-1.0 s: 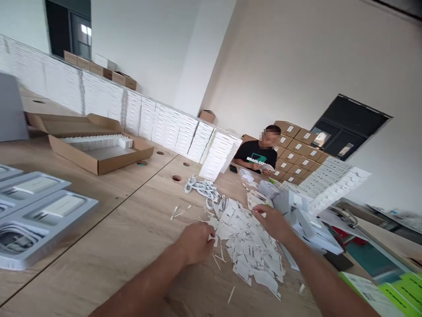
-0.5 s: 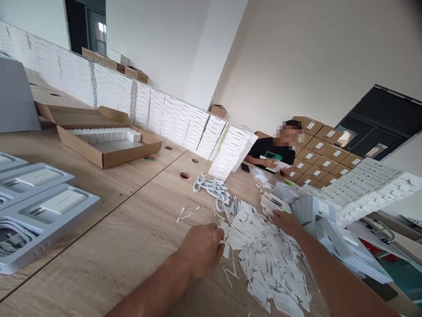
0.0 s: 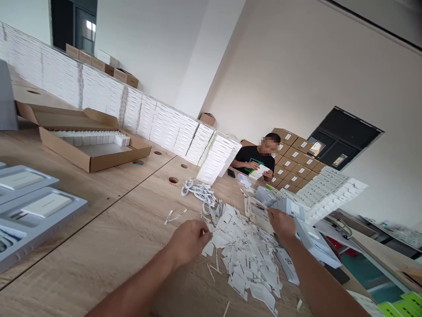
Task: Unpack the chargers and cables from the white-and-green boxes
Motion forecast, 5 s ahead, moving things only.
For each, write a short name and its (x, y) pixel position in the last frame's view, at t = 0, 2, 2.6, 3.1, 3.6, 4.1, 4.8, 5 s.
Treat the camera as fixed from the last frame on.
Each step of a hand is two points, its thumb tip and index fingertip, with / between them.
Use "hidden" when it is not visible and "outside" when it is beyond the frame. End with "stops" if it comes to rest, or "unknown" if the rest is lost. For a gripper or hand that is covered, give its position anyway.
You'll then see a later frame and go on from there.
white-and-green retail box: (258, 211) (208, 282) (212, 300) (211, 310) (210, 304) outside outside outside
left hand: (212, 231)/(208, 238) (213, 238)/(220, 262) (222, 265)/(231, 259) (222, 276)/(219, 274) (222, 279)/(219, 278) (216, 292)/(219, 288) (213, 298)/(217, 293) (215, 301)/(216, 292)
right hand: (268, 209)/(266, 212) (243, 253)/(235, 250) (242, 283)/(239, 276) (228, 278)/(223, 275) (228, 276)/(225, 276) (239, 236)/(233, 231) (241, 252)/(238, 253) (217, 250)/(217, 240)

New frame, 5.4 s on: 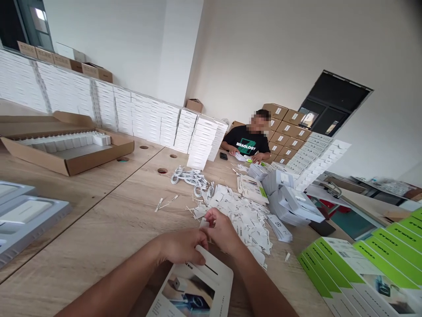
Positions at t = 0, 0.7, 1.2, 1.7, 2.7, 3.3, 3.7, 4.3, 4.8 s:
white-and-green retail box: (191, 287) (185, 275) (186, 277) (191, 273) (189, 276) (193, 275) (200, 270) (200, 262) (204, 258)
small white hang tab: (204, 225) (210, 220) (213, 223) (210, 222) (206, 231) (206, 225) (214, 212) hidden hidden
left hand: (202, 265)/(207, 255) (205, 221)/(205, 236) (207, 222)/(208, 242) (209, 228)/(208, 243) (208, 232)/(202, 250) (208, 222)/(204, 243) (210, 229)/(207, 232) (201, 225)/(205, 217) (209, 229)/(209, 221)
right hand: (204, 227)/(206, 220) (220, 229)/(212, 228) (224, 221)/(217, 220) (221, 222)/(219, 218) (213, 229)/(213, 232) (213, 211)/(209, 208) (219, 214)/(214, 211) (220, 226)/(208, 222) (220, 224)/(218, 209)

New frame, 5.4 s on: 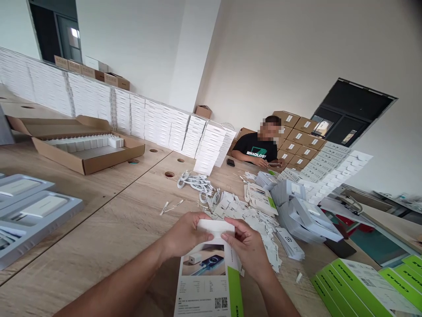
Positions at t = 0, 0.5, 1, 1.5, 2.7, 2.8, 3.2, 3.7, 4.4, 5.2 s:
white-and-green retail box: (208, 269) (208, 269) (208, 258) (216, 236) (205, 261) (206, 262) (205, 268) (206, 268) (199, 256) (198, 255)
small white hang tab: hidden hidden hidden hidden hidden hidden hidden (232, 231) (225, 216) (230, 226)
left hand: (217, 237)/(216, 231) (213, 225)/(219, 216) (208, 219)/(237, 248) (216, 223)/(219, 217) (215, 224)/(217, 224) (215, 225)/(216, 224) (216, 232)/(218, 232) (216, 232)/(220, 216) (207, 213)/(209, 210) (205, 212)/(206, 208)
right hand: (225, 234)/(225, 220) (233, 229)/(234, 226) (233, 226)/(233, 227) (233, 226)/(224, 237) (235, 226)/(231, 225) (234, 228)/(230, 228) (237, 226)/(232, 230) (230, 234)/(229, 245) (239, 226)/(228, 219) (239, 236)/(224, 228)

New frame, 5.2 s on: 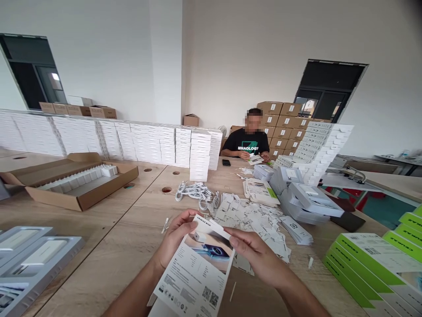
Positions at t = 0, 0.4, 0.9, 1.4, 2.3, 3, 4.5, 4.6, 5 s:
white-and-green retail box: (196, 266) (209, 280) (210, 271) (199, 217) (192, 200) (199, 210) hidden (190, 206) (207, 211)
white tray with charger and cable: (34, 269) (34, 269) (34, 269) (34, 269) (34, 269) (34, 269) (64, 224) (146, 192) (249, 203)
small white hang tab: (225, 229) (229, 234) (225, 222) hidden hidden hidden hidden hidden (181, 214)
small white instruction leaflet: (297, 229) (297, 229) (297, 229) (297, 229) (290, 227) (294, 204) hidden hidden hidden
left hand: (198, 221)/(200, 217) (212, 240)/(215, 233) (208, 225)/(208, 221) (180, 205)/(186, 209) (171, 203)/(174, 202) (178, 206)/(178, 209) unknown
right hand: (232, 237)/(220, 233) (228, 234)/(224, 244) (237, 220)/(226, 229) (242, 223)/(241, 222) (288, 225)/(294, 231) (286, 207)/(284, 202) (93, 223)/(101, 192) (156, 196)/(164, 170) (249, 205)/(262, 192)

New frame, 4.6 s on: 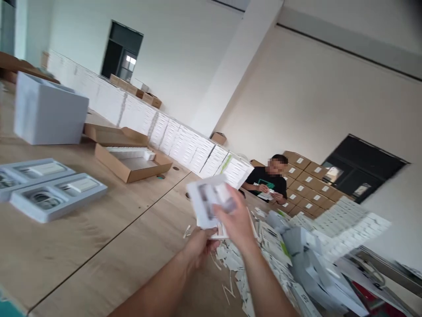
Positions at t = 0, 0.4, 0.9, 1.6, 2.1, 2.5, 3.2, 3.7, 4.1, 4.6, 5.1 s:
white-and-green retail box: (221, 225) (238, 238) (242, 230) (248, 284) (238, 297) (236, 306) (237, 297) (237, 295) (249, 271) (273, 259) outside
white tray with charger and cable: (211, 199) (276, 250) (272, 248) hidden hidden hidden hidden hidden hidden hidden hidden
small white hang tab: hidden (214, 228) (217, 231) outside outside outside outside outside outside hidden hidden
left hand: (217, 225)/(216, 223) (231, 242)/(226, 236) (236, 245)/(230, 232) (247, 251)/(239, 234) (247, 259)/(247, 256) (250, 273)/(250, 265) (245, 256)/(244, 249) (243, 254)/(243, 246) (242, 243)/(235, 234) (240, 241)/(229, 225) (242, 246)/(231, 225)
right hand: (216, 206)/(225, 186) (276, 252)/(291, 245) (271, 258)/(283, 246) (270, 262)/(261, 251) (263, 267)/(256, 257) (260, 272)/(251, 271) (265, 267)/(251, 260) (271, 271)/(256, 260) (264, 268)/(267, 247) (277, 306)/(292, 259) outside

